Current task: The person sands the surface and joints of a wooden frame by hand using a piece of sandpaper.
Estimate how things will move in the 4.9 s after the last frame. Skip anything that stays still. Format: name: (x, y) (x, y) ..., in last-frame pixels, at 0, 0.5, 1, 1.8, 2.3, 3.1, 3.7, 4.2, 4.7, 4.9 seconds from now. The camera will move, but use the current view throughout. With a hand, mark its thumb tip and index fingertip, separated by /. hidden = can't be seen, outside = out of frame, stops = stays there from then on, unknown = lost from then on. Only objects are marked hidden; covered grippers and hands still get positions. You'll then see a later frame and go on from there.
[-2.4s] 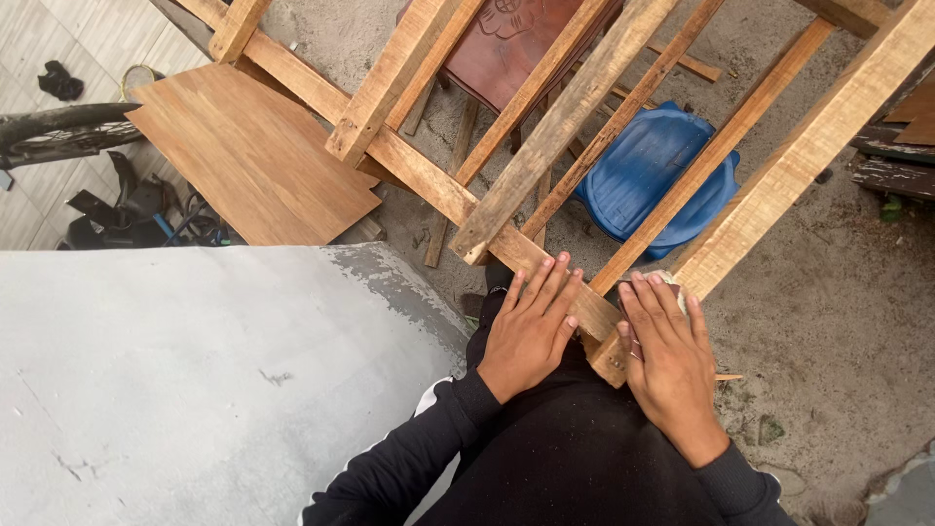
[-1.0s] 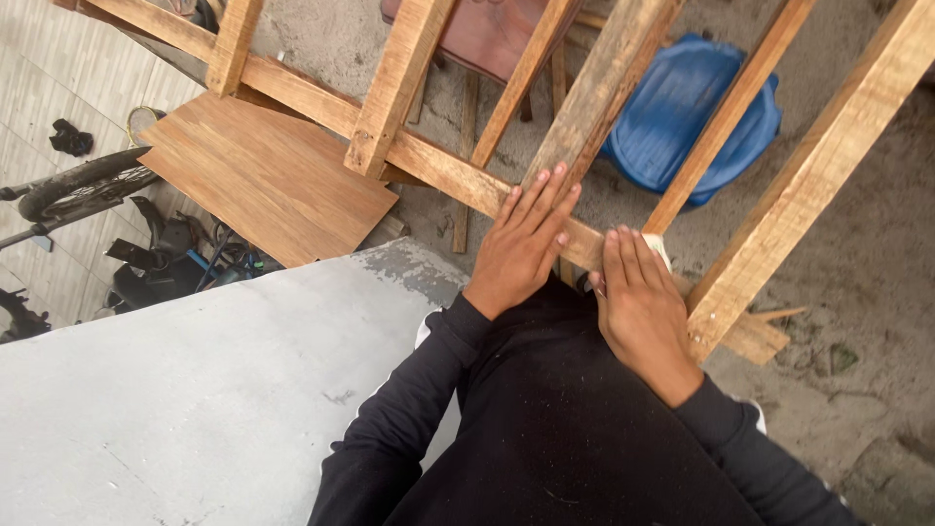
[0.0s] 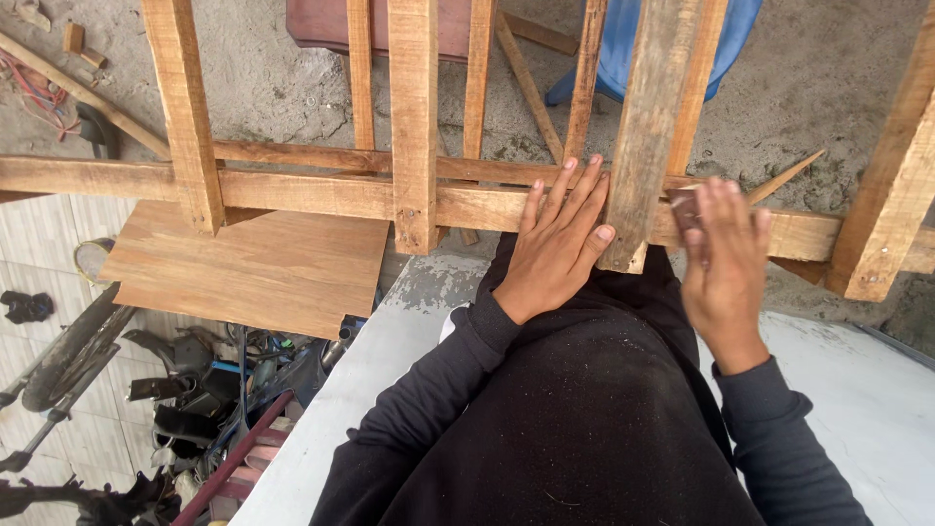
folded piece of sandpaper: (688, 213) (675, 186) (611, 182) (495, 173) (494, 181) (462, 178) (491, 169) (480, 179) stops
left hand: (607, 229)/(606, 177) (532, 211)/(529, 165) (496, 212)/(499, 172) (432, 182)/(443, 138) (428, 182)/(439, 136) (421, 182)/(433, 136) (426, 184)/(436, 138) (356, 170)/(362, 131) (355, 179)/(365, 161) (352, 186)/(362, 158)
right hand: (692, 225)/(701, 182) (621, 235)/(622, 183) (583, 228)/(579, 172) (455, 225)/(460, 177) (514, 198)/(507, 183) (473, 189)/(467, 175) (497, 187)/(491, 173) (505, 193)/(484, 181) (477, 201)/(486, 197) (489, 185)/(488, 171)

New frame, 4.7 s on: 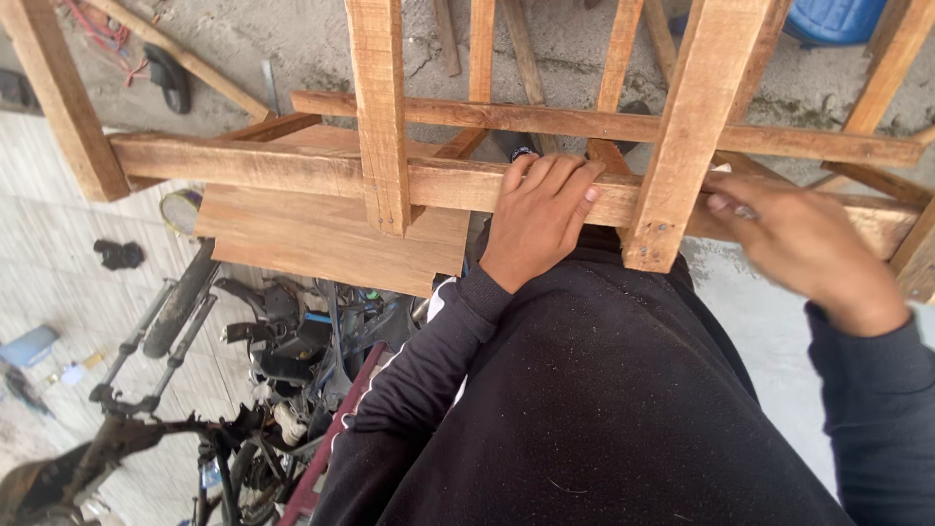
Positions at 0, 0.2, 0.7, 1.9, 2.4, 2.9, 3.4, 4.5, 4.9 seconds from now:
folded piece of sandpaper: (719, 180) (744, 187) (726, 196) (545, 168) (469, 159) (517, 156) (507, 151) (544, 156) (526, 152)
left hand: (592, 191)/(597, 165) (588, 199)/(598, 163) (586, 202)/(600, 167) (426, 156)/(446, 119) (409, 158)/(433, 126) (403, 159)/(425, 128) (401, 154)/(427, 127) (403, 155)/(427, 116) (400, 142)/(401, 89)
right hand: (724, 212)/(718, 201) (764, 201)/(755, 180) (713, 246)/(713, 206) (519, 207)/(520, 167) (483, 183)/(485, 165) (518, 180)/(525, 167) (518, 181)/(500, 163) (545, 178)/(540, 160) (533, 170)/(536, 167)

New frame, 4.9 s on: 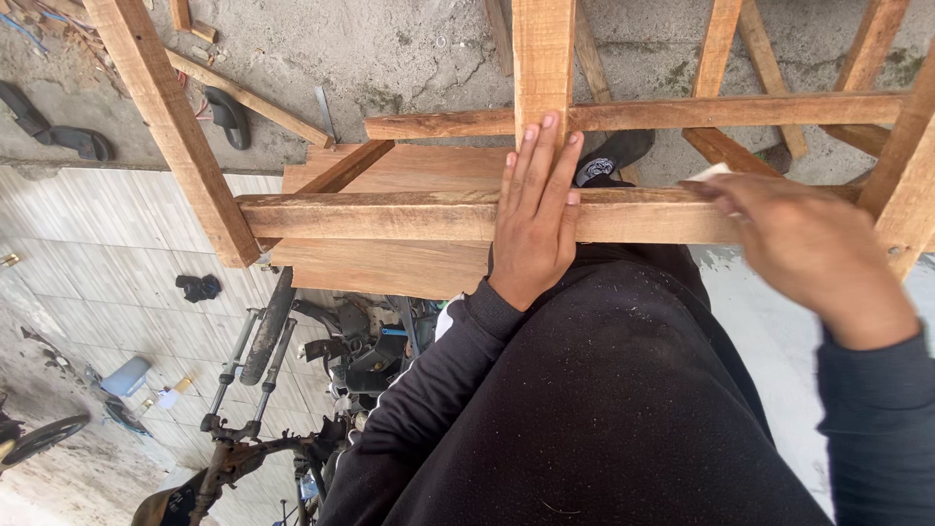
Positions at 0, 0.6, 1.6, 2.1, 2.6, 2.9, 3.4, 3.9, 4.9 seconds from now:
folded piece of sandpaper: (707, 181) (615, 179) (593, 204) (582, 210) (593, 208) (605, 184) (619, 210) (519, 193) (497, 185)
left hand: (571, 189)/(575, 135) (569, 189)/(582, 137) (569, 183)/(582, 139) (494, 193)/(493, 151) (498, 206)/(496, 187) (501, 207)/(497, 191) (487, 214)/(488, 191) (453, 234)/(448, 191) (371, 215)/(372, 184)
right hand: (723, 203)/(715, 195) (625, 211)/(618, 185) (604, 232)/(591, 204) (576, 231)/(566, 193) (577, 226)/(572, 195) (607, 221)/(615, 190) (608, 223)/(600, 183) (520, 231)/(505, 187) (460, 217)/(457, 175)

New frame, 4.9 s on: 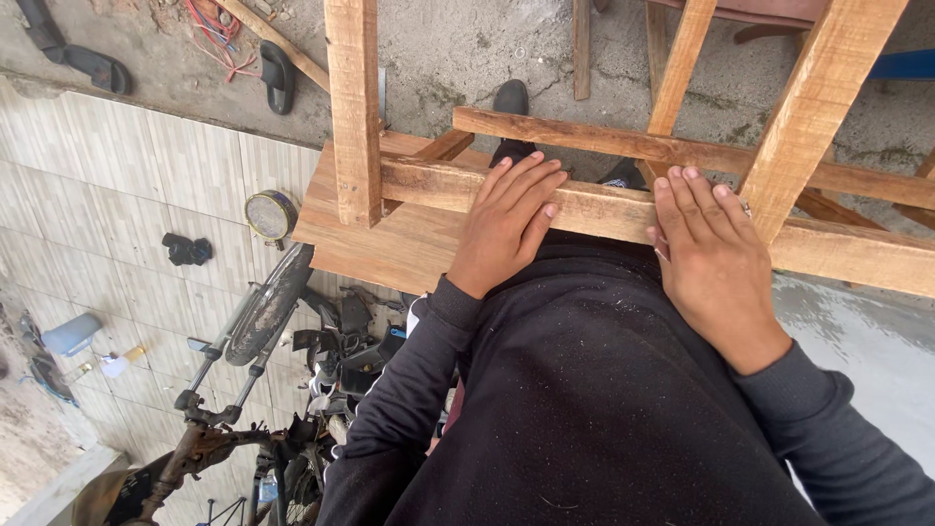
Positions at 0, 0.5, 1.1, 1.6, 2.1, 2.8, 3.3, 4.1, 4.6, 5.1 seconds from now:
folded piece of sandpaper: (716, 200) (636, 184) (688, 219) (673, 198) (613, 206) (650, 200) (592, 197) (464, 171) (427, 167) (424, 145)
left hand: (552, 205)/(561, 172) (522, 198)/(528, 160) (602, 203)/(600, 158) (606, 201)/(600, 151) (594, 200)/(591, 151) (562, 200)/(529, 155) (519, 214)/(477, 173) (463, 221)/(427, 176) (447, 204)/(413, 162) (443, 204)/(416, 165)
right hand: (652, 226)/(662, 181) (620, 216)/(625, 181) (682, 255)/(683, 208) (685, 245)/(660, 196) (630, 225)/(603, 187) (648, 221)/(619, 189) (593, 214)/(566, 174) (453, 181)/(448, 153) (428, 175)/(416, 147) (457, 179)/(433, 143)

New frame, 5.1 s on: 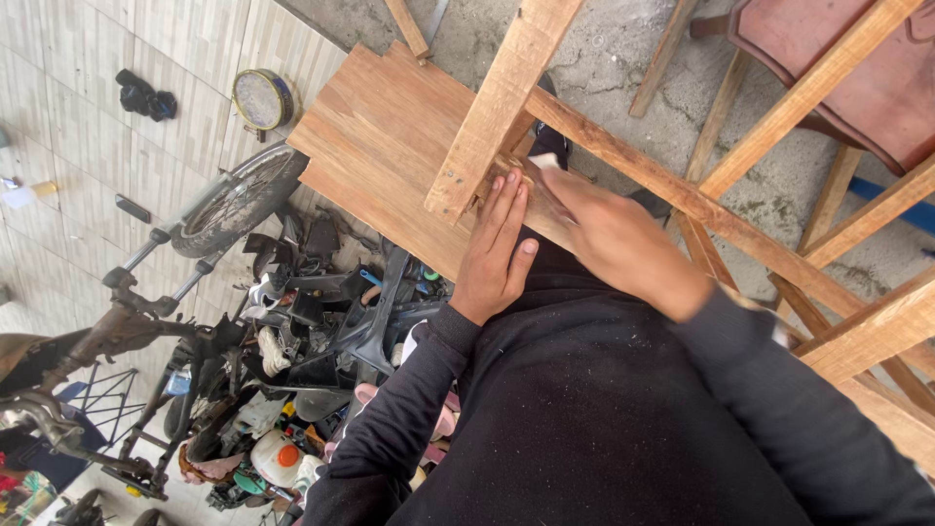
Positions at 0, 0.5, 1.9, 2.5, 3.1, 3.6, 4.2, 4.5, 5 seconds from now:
folded piece of sandpaper: (542, 172) (539, 182) (567, 195) (536, 181) (539, 183) (542, 180) (553, 180) (537, 174) (521, 168)
left hand: (533, 237)/(521, 186) (533, 235)/(522, 185) (522, 238)/(510, 185) (521, 237)/(512, 184) (521, 238)/(510, 183) (521, 239)/(511, 184) (518, 234)/(512, 184) stops
right hand: (564, 223)/(552, 174) (523, 190)/(526, 155) (555, 211)/(542, 176) (522, 182)/(521, 157) (532, 193)/(522, 160) (547, 206)/(531, 176) (558, 201)/(549, 176) (543, 210)/(537, 168) (503, 181)/(496, 144)

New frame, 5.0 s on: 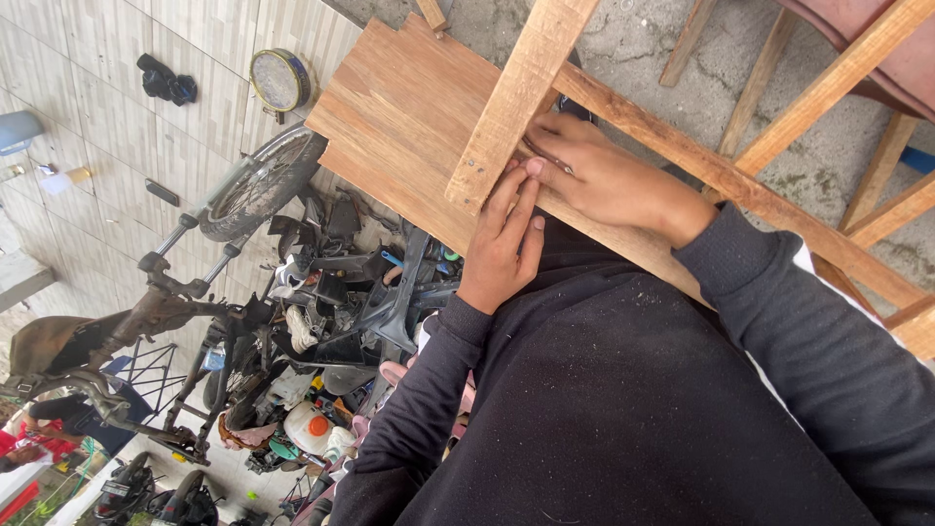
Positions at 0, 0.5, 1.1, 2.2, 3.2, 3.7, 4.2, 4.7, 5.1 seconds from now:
folded piece of sandpaper: (544, 152) (557, 166) (567, 166) (562, 173) (582, 174) (564, 163) (546, 152) (547, 158) (551, 171)
left hand: (536, 218)/(537, 177) (550, 226)/(534, 169) (560, 221)/(541, 165) (520, 197)/(499, 143) (522, 200)/(503, 143) (521, 198)/(502, 140) (521, 198)/(501, 140) (521, 197)/(500, 139) (538, 199)/(517, 143)
right hand: (524, 167)/(517, 126) (540, 175)/(525, 135) (589, 197)/(567, 155) (546, 183)/(539, 138) (578, 194)/(560, 150) (556, 190)/(543, 144) (543, 161)/(532, 130) (536, 165)/(526, 127) (536, 177)/(528, 138)

